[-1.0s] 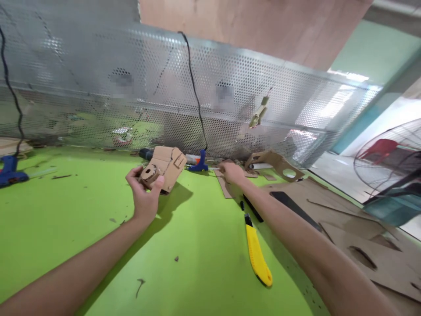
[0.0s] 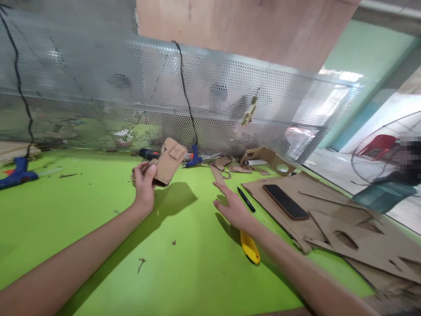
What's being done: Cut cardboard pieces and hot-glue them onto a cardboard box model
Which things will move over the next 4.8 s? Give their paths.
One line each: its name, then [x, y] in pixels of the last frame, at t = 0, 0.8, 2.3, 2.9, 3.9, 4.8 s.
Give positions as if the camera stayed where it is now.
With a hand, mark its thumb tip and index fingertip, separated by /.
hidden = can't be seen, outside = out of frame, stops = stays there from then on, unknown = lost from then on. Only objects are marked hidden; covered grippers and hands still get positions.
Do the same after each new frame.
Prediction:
cardboard box model: [167, 162] [190, 198] [194, 202] [193, 206] [127, 159] [194, 204]
left hand: [155, 163]/[153, 162] [176, 186]/[177, 184] [188, 213]/[177, 192] [185, 212]/[176, 196] [129, 162]/[99, 151] [185, 220]/[182, 187]
right hand: [214, 200]/[212, 182] [203, 213]/[208, 181] [205, 213]/[218, 183] [202, 219]/[212, 189] [203, 215]/[208, 187] [204, 218]/[208, 185]

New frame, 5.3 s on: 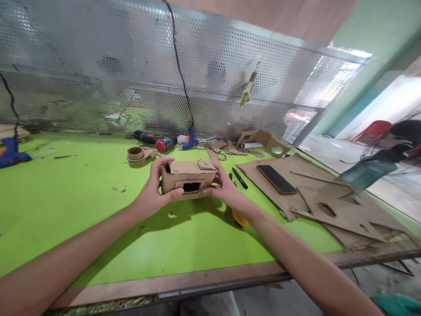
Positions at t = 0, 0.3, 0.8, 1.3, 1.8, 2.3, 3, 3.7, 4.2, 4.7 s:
cardboard box model: [189, 178] [192, 181] [190, 182] [225, 162] [257, 147] stops
black smartphone: [276, 179] [276, 179] [276, 179] [276, 179] [276, 179] [273, 176] [239, 158] stops
cut-out cardboard sheet with thin arm: [327, 201] [327, 201] [327, 201] [327, 201] [327, 201] [327, 201] [327, 201] [335, 203] [325, 183] [247, 148]
left hand: [183, 189]/[172, 159] [185, 192]/[176, 161] [185, 194]/[176, 164] [182, 186]/[172, 159] [176, 184]/[175, 165] [184, 195]/[188, 180] [188, 210]/[196, 206] [187, 207]/[196, 205] [187, 207]/[197, 203] [177, 172]/[177, 161]
right hand: [200, 190]/[207, 163] [203, 191]/[204, 168] [203, 191]/[199, 168] [235, 167]/[232, 149] [264, 151]/[269, 137] [268, 183]/[272, 173] [237, 164]/[240, 156] [296, 203]/[299, 191] [330, 187]/[316, 166] [302, 149]/[295, 121]

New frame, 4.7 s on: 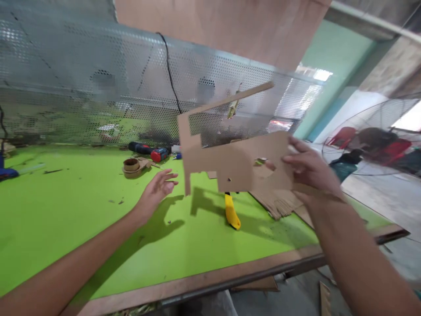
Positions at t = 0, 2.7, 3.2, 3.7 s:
cut-out cardboard sheet with thin arm: [234, 160] [103, 212] [112, 226] [126, 202]
rolled cardboard ring: [135, 167] [135, 167] [134, 166] [129, 155]
left hand: [174, 181]/[174, 171] [66, 263]/[84, 219] [84, 289]/[104, 246] [106, 243]/[123, 219]
right hand: [278, 158]/[272, 135] [197, 188]/[190, 183] [130, 170]/[129, 154] [120, 164]/[119, 149]

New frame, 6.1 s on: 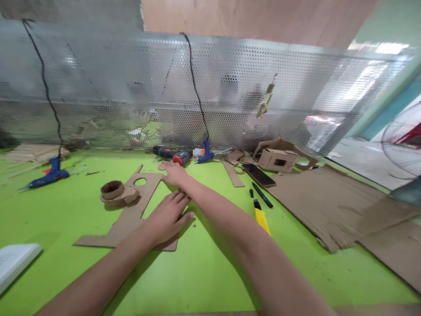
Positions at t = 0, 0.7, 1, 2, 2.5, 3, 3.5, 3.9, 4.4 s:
large cardboard sheet: [329, 204] [329, 204] [329, 204] [329, 204] [329, 204] [329, 204] [333, 202] [345, 204] [343, 186]
left hand: [194, 213]/[195, 200] [194, 214]/[197, 201] [193, 214]/[195, 203] [196, 222]/[196, 207] [224, 261]/[221, 226] [196, 215]/[191, 200] [204, 230]/[206, 218] [204, 232]/[206, 221] [204, 231]/[206, 222]
right hand: [160, 179]/[160, 169] [156, 171]/[160, 168] [160, 165]/[161, 162] [288, 303]/[291, 293] [270, 300]/[267, 296] outside [302, 218]/[298, 207] [317, 227]/[300, 219] [385, 217]/[360, 195]

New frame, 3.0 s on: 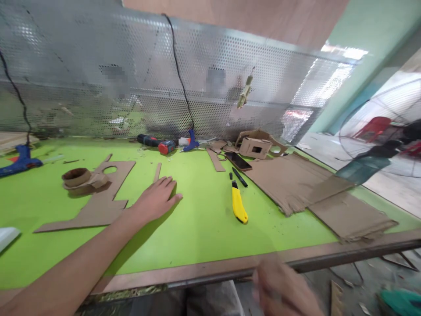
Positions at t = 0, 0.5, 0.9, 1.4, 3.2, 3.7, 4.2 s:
large cardboard sheet: [295, 181] [295, 180] [303, 180] [302, 166] hidden hidden [225, 225]
yellow utility knife: [238, 204] [238, 204] [238, 204] [238, 204] [238, 205] [274, 203] [308, 202]
left hand: [181, 195]/[177, 183] [188, 206]/[190, 197] stops
right hand: [260, 293]/[245, 290] [270, 193]/[268, 185] [279, 197]/[268, 193] [322, 183]/[309, 169] [250, 222]/[241, 213] unknown

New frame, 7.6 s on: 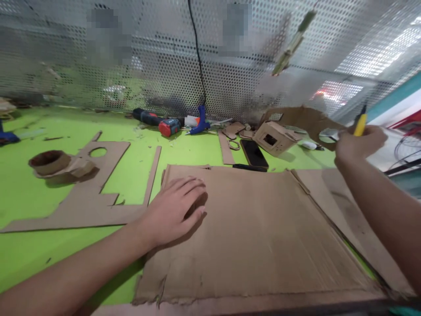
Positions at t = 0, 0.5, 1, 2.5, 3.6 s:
yellow utility knife: hidden outside hidden [287, 188] [292, 190]
cardboard strip with round and square holes: hidden [341, 93] hidden [230, 205] [249, 206]
left hand: [204, 208]/[205, 191] [217, 266]/[220, 209] [199, 202]/[178, 151] [161, 211]/[170, 195] [216, 227]/[221, 198]

